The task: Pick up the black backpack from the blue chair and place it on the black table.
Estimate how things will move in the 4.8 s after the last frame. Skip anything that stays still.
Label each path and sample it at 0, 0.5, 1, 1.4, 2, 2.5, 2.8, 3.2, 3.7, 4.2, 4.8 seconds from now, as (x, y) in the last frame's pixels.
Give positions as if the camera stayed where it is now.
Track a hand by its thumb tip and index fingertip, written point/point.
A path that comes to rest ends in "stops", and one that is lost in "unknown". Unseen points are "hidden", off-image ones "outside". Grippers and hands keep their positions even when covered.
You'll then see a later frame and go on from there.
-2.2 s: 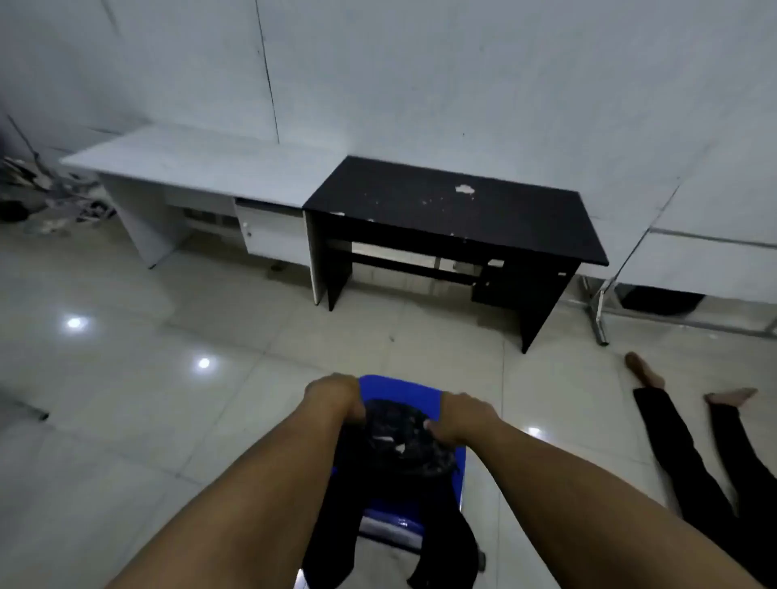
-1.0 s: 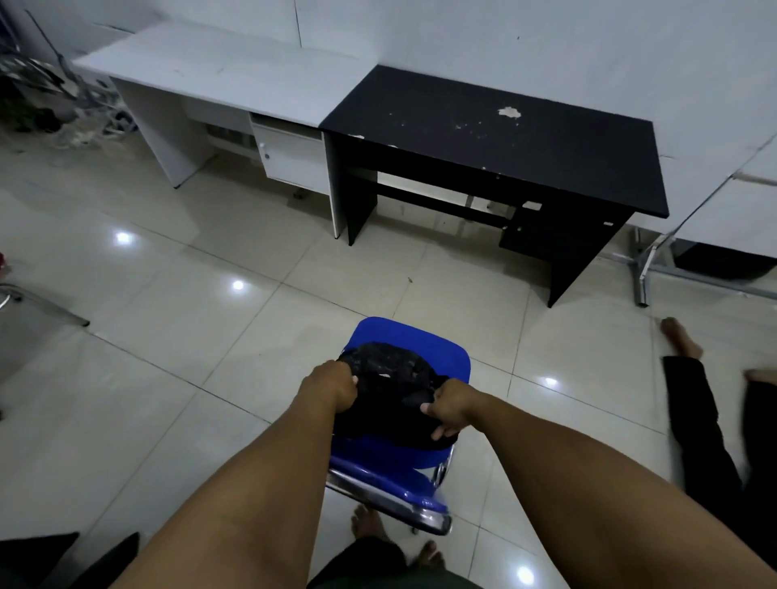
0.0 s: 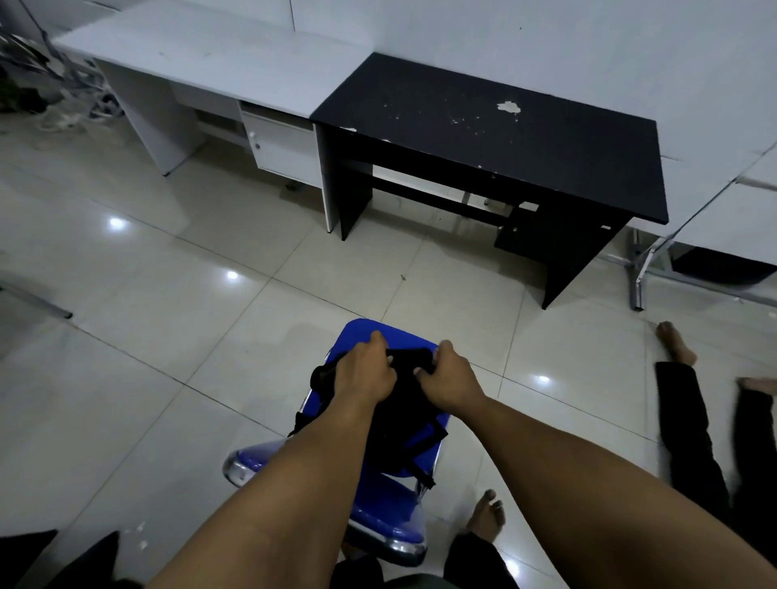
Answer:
black camouflage Nike backpack: (391, 410) (444, 383) (494, 320) (505, 278) (572, 163) (590, 131) (598, 130) (615, 119) (617, 131) (613, 134) (604, 144)
left hand: (386, 357)/(380, 348) (473, 303)/(462, 298) (574, 222)/(563, 225) (552, 185)/(542, 165) (656, 19)/(649, 18) outside outside outside outside outside outside/(657, 7)
right hand: (417, 369)/(433, 362) (468, 359)/(477, 323) (568, 258)/(568, 258) (612, 190)/(607, 170) (701, 48)/(710, 31) (718, 8)/outside (722, 1)/outside outside (724, 7)/outside (711, 8)/(712, 5) (695, 19)/(718, 8)

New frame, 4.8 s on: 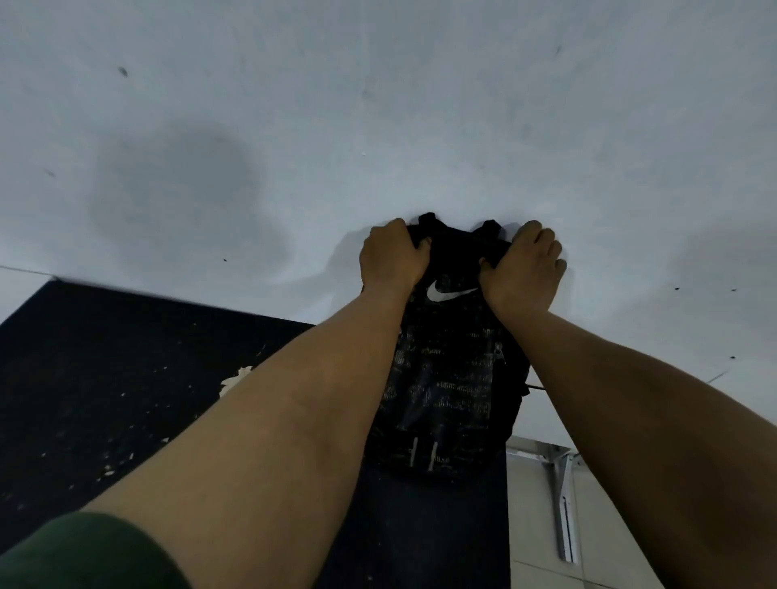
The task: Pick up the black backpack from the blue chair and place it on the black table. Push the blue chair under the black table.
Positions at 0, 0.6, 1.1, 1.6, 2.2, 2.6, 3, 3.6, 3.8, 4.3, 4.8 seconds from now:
black camouflage Nike backpack: (447, 358) (453, 381) (456, 407) outside stops
left hand: (427, 237)/(407, 247) (424, 268)/(413, 253) (435, 278)/(426, 256) (346, 490)/(346, 487) outside outside outside unknown
right hand: (488, 261)/(524, 241) (489, 271)/(509, 249) (473, 279)/(491, 249) (361, 498)/(361, 510) outside outside outside outside unknown

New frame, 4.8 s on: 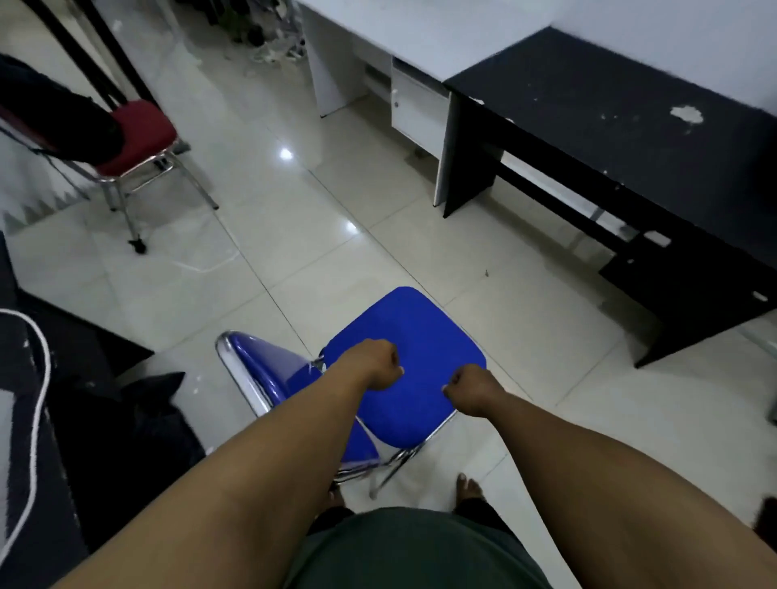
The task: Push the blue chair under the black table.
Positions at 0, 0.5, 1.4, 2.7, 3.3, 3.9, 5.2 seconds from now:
blue chair with chrome frame: (358, 383) (371, 375) (379, 373) (382, 370) (399, 359) (421, 339) (462, 275)
left hand: (401, 368)/(394, 363) (284, 368)/(281, 360) (256, 384)/(290, 374) (262, 376)/(295, 363) (297, 360)/(323, 351) (344, 343)/(367, 330) (427, 248)/(440, 240)
right hand: (446, 388)/(453, 394) (353, 413)/(362, 420) (286, 379)/(297, 413) (283, 409)/(313, 397) (319, 398)/(343, 388) (373, 369)/(392, 361) (455, 261)/(471, 260)

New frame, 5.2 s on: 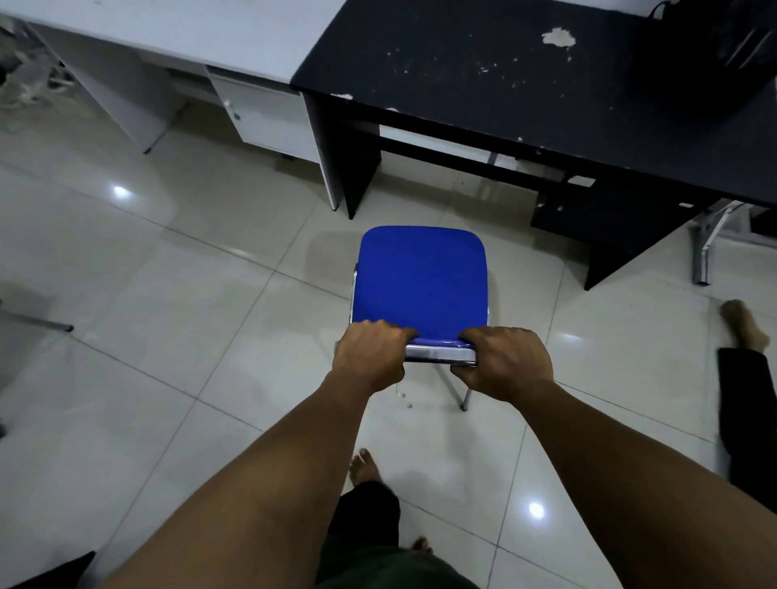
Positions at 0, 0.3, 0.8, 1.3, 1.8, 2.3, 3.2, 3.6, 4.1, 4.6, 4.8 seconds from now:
blue chair with chrome frame: (420, 306) (421, 292) (425, 260) (431, 222) (435, 204) (427, 198) (441, 204) (443, 202) (442, 190) (435, 178) (435, 178)
left hand: (403, 352)/(412, 331) (406, 321)/(414, 302) (402, 263)/(414, 250) (413, 203)/(425, 187) (416, 155)/(430, 143) (393, 118)/(410, 108) (408, 107)/(420, 98) (403, 112)/(419, 103) (397, 103)/(410, 90) (378, 150)/(378, 146) (362, 228)/(359, 222)
right hand: (448, 361)/(461, 342) (450, 326)/(462, 312) (448, 266)/(462, 256) (455, 198)/(464, 191) (451, 153)/(462, 146) (422, 121)/(435, 116) (434, 111)/(446, 103) (439, 116)/(444, 108) (432, 110)/(442, 101) (405, 152)/(415, 154) (400, 232)/(414, 233)

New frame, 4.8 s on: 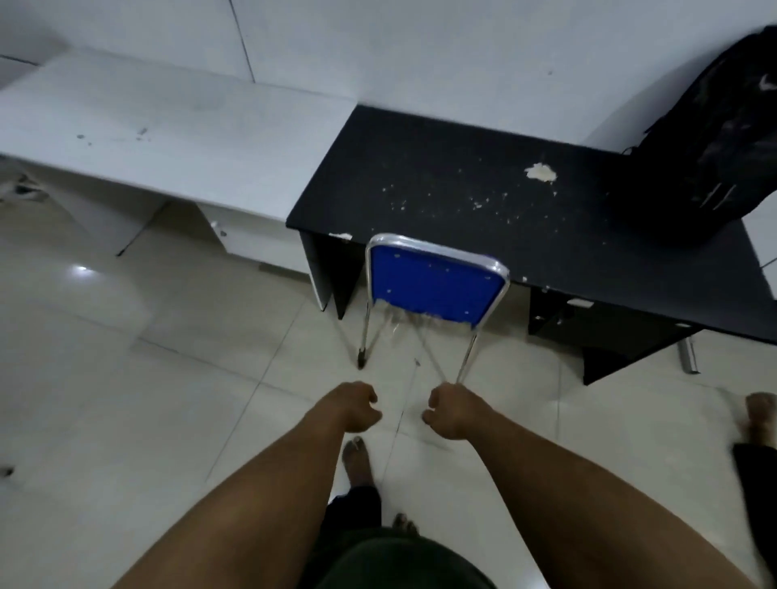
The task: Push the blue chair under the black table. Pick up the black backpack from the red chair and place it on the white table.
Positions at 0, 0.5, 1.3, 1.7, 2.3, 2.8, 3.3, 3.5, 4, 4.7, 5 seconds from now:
left hand: (380, 414)/(373, 397) (299, 508)/(291, 497) outside/(64, 583) outside outside outside outside outside outside outside outside
right hand: (422, 414)/(434, 405) (372, 512)/(391, 524) (166, 544)/(188, 530) (94, 499)/(121, 490) outside/(13, 480) outside outside outside outside outside outside

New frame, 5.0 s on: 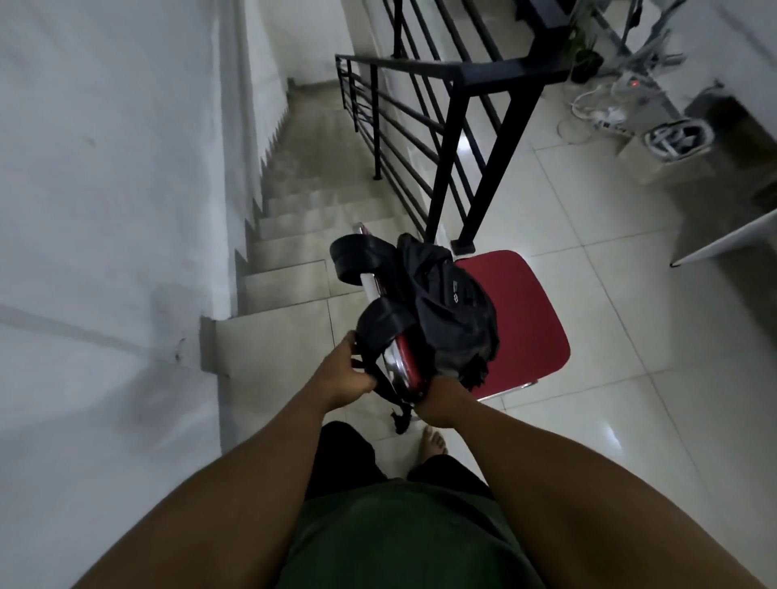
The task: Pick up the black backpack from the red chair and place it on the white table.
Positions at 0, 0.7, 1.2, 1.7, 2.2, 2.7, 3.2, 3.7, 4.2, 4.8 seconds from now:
plain black backpack with small logo: (437, 310) (435, 320) (438, 310) (443, 296) (479, 316) (517, 350) (594, 407) (739, 448) outside outside
left hand: (376, 381)/(372, 337) (394, 426)/(390, 416) (390, 243)/(383, 228) (420, 213)/(417, 201) (476, 259)/(513, 242) (561, 292)/(581, 293) (719, 364)/(717, 343) outside outside outside
right hand: (422, 415)/(423, 409) (459, 324)/(449, 350) (423, 329)/(436, 335) (432, 324)/(455, 329) (491, 319)/(507, 322) (566, 366)/(602, 378) (666, 387)/(754, 391) outside outside outside

